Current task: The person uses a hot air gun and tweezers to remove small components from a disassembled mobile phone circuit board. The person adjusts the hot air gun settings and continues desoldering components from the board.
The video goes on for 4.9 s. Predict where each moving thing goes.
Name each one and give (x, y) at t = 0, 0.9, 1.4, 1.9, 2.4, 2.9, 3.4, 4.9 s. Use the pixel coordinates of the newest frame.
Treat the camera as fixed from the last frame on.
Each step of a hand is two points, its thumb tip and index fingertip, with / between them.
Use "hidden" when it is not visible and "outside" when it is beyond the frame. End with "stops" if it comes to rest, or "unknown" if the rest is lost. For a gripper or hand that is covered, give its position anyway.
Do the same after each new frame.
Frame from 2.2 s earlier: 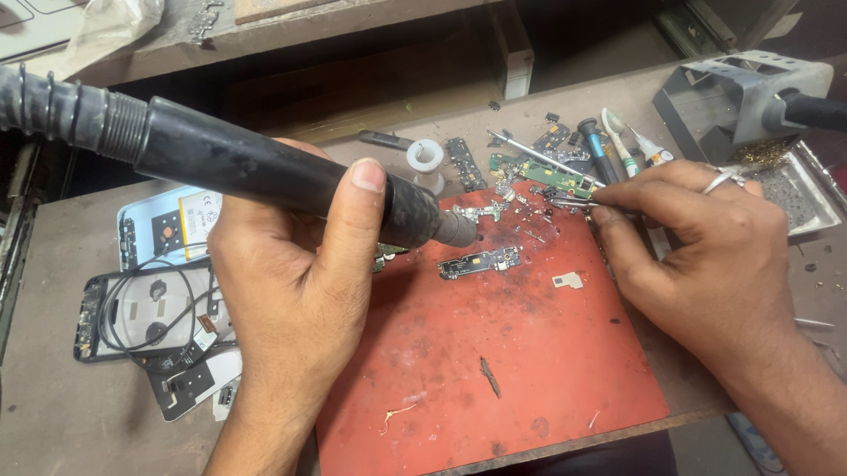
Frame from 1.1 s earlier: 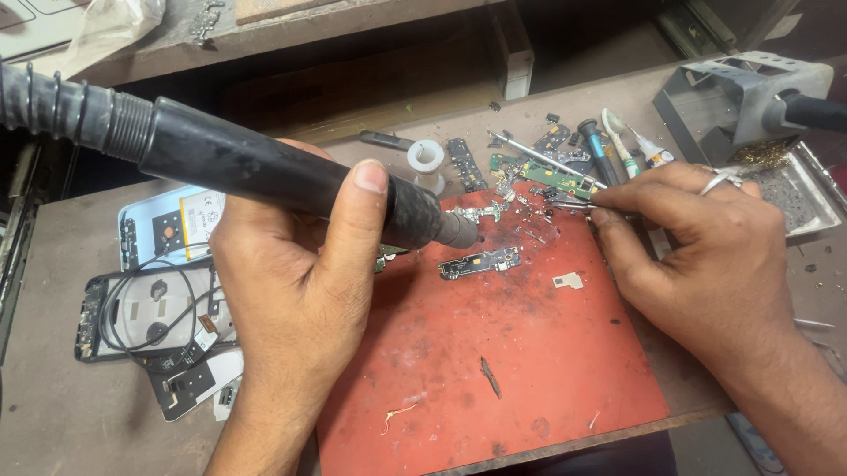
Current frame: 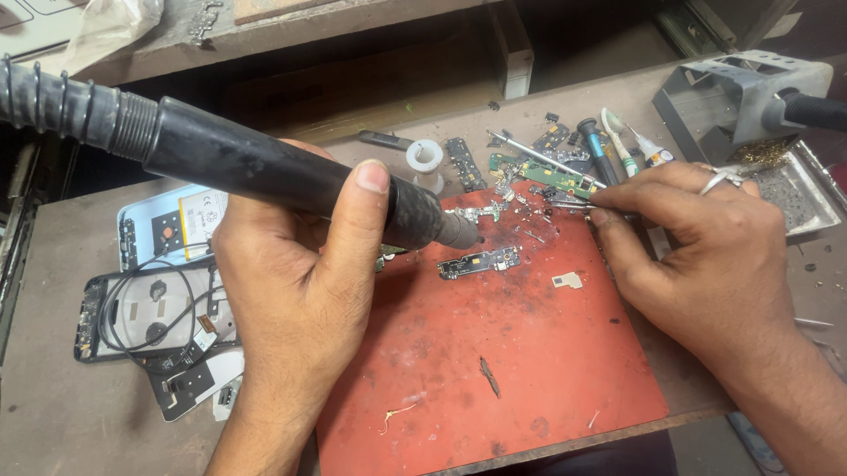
metal tweezers: (590, 205) (590, 206) (591, 206) (592, 204) (594, 204) (594, 204) (594, 204) (601, 221)

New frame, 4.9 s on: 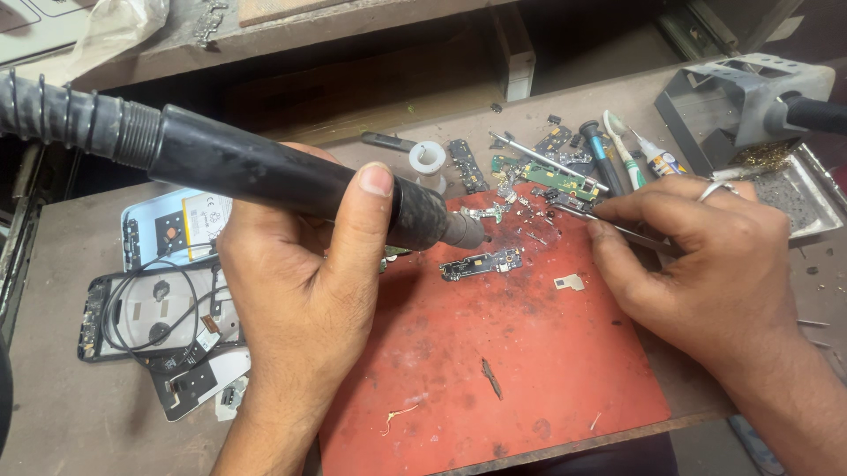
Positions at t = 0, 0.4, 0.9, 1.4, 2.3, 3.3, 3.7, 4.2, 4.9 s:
black hot air gun handpiece: (294, 181) (294, 182) (295, 182) (310, 185) (312, 188) (317, 187) (322, 190) (328, 191) (344, 194)
metal tweezers: (602, 222) (603, 222) (603, 221) (576, 251) (554, 256) stops
left hand: (375, 176)/(351, 178) (375, 176)/(355, 182) (372, 175)/(352, 180) (386, 179)/(381, 181) (388, 175)/(376, 189) (389, 181)/(381, 192) (395, 182)/(389, 192) (403, 182)/(394, 188) (414, 190)/(400, 199)
right hand: (602, 231)/(610, 214) (601, 231)/(609, 216) (607, 226)/(609, 212) (586, 264)/(592, 251) (577, 271)/(571, 260) stops

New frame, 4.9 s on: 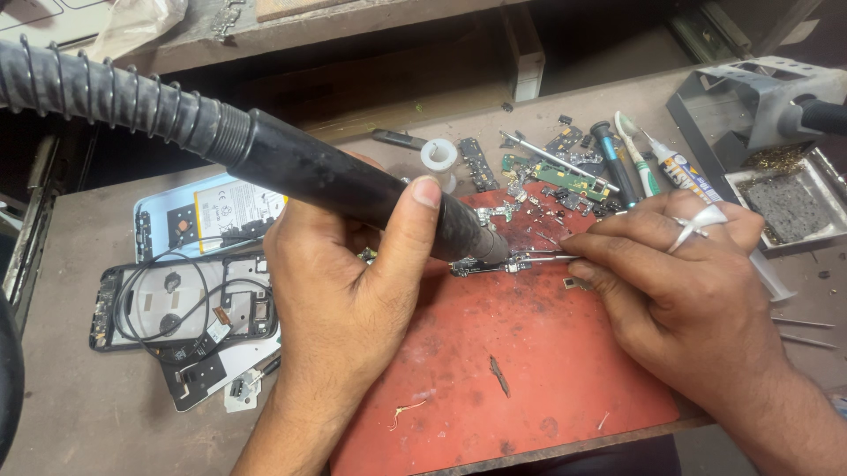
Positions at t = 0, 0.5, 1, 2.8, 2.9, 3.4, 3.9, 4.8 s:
black hot air gun handpiece: (355, 189) (327, 183) (330, 182) (406, 136) (404, 131) (410, 183) (310, 311) (210, 282)
metal tweezers: (560, 255) (580, 239) (603, 227) (453, 172) (451, 164) (461, 215) (348, 343) (282, 305)
rework station heat knob: hidden hidden hidden hidden hidden outside outside (209, 20)
left hand: (426, 186)/(410, 195) (402, 175)/(396, 192) (406, 178)/(392, 187) outside outside (359, 26)/outside (173, 147)/(92, 84) (190, 96)/(137, 69)
right hand: (584, 270)/(577, 252) (593, 251)/(599, 229) (619, 235)/(623, 222) (385, 189)/(371, 126) (386, 190)/(374, 132) (393, 236)/(381, 168) (305, 357)/(296, 296) (227, 340)/(197, 265)

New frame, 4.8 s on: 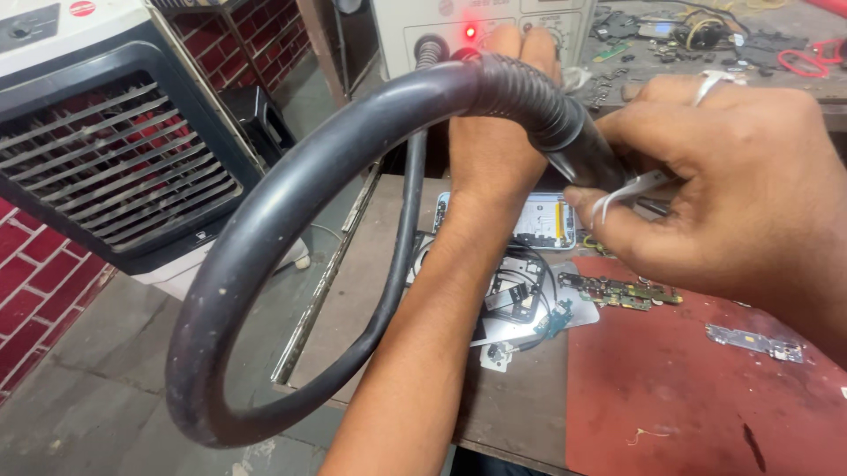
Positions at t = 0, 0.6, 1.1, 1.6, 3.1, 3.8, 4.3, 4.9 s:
black hot air gun handpiece: (598, 161) (556, 170) (550, 170) (551, 171) (554, 173) (560, 173) (562, 177) (622, 174)
metal tweezers: (642, 185) (595, 191) (589, 192) (590, 193) (594, 197) (596, 201) (599, 204) (713, 228)
rework station heat knob: (549, 42) (498, 47) (488, 51) (487, 56) (481, 59) (485, 62) (489, 69) (405, 44)
left hand: (554, 77)/(539, 54) (514, 63)/(487, 71) (504, 65)/(478, 78) (492, 76)/(481, 71) (491, 79)/(468, 66) (489, 81)/(472, 69) (494, 86)/(473, 44) (648, 242)/(621, 110)
right hand: (585, 204)/(595, 150) (548, 208)/(554, 166) (544, 205)/(553, 165) (548, 206)/(550, 164) (557, 213)/(556, 165) (556, 215)/(558, 163) (559, 217)/(562, 173) (614, 235)/(628, 171)

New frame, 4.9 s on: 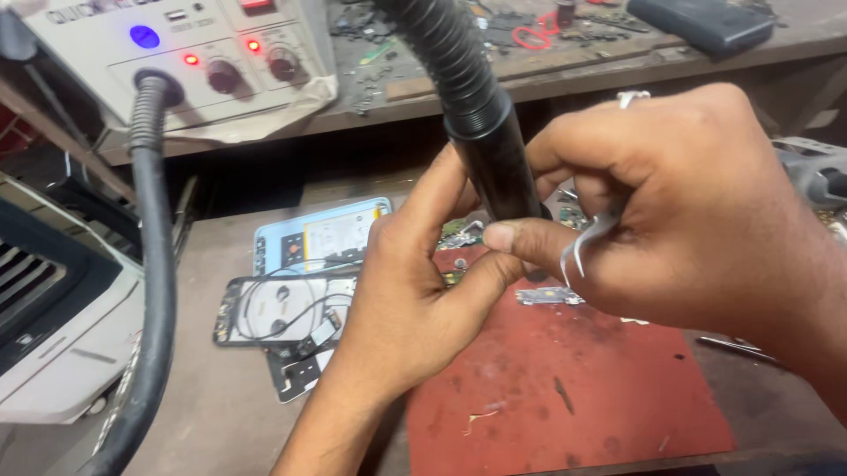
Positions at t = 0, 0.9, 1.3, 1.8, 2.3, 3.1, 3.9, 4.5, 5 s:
black hot air gun handpiece: (503, 178) (563, 133) (567, 133) (557, 139) (564, 143) (566, 145) stops
metal tweezers: (598, 229) (692, 218) (687, 230) (706, 233) (707, 243) (702, 263) (687, 277) stops
left hand: (533, 250)/(490, 111) (606, 179)/(545, 66) (614, 172)/(544, 59) (602, 175)/(544, 79) (608, 182)/(548, 89) (608, 174)/(556, 91) (617, 175)/(563, 92) (612, 179)/(557, 97) (614, 177)/(568, 96)
right hand: (505, 244)/(512, 174) (716, 230)/(695, 201) (704, 239)/(706, 219) (727, 239)/(727, 225) (726, 249)/(730, 236) (716, 271)/(719, 255) (710, 285)/(709, 273) (706, 291)/(710, 277) (706, 292)/(709, 278)

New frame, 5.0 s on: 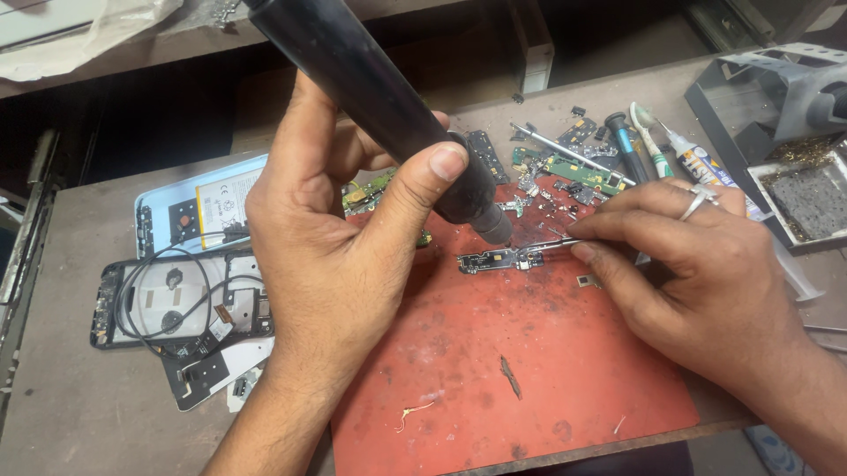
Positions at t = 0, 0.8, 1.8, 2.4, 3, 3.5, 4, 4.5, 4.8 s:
black hot air gun handpiece: (384, 106) (383, 107) (394, 114) (392, 116) (383, 111) (357, 108) (369, 108) stops
metal tweezers: (562, 242) (564, 244) (563, 245) (564, 243) (590, 234) (579, 248) stops
left hand: (449, 148)/(361, 25) (452, 152)/(349, 19) (460, 162)/(354, 35) (460, 157)/(356, 31) (456, 154)/(354, 25) (410, 130)/(313, 24) (427, 133)/(318, 32) (430, 141)/(316, 24) (429, 141)/(322, 27)
right hand: (587, 253)/(588, 236) (591, 254)/(590, 237) (588, 258)/(590, 241) (589, 259)/(590, 240) (625, 245)/(619, 228) (636, 244)/(605, 236) stops

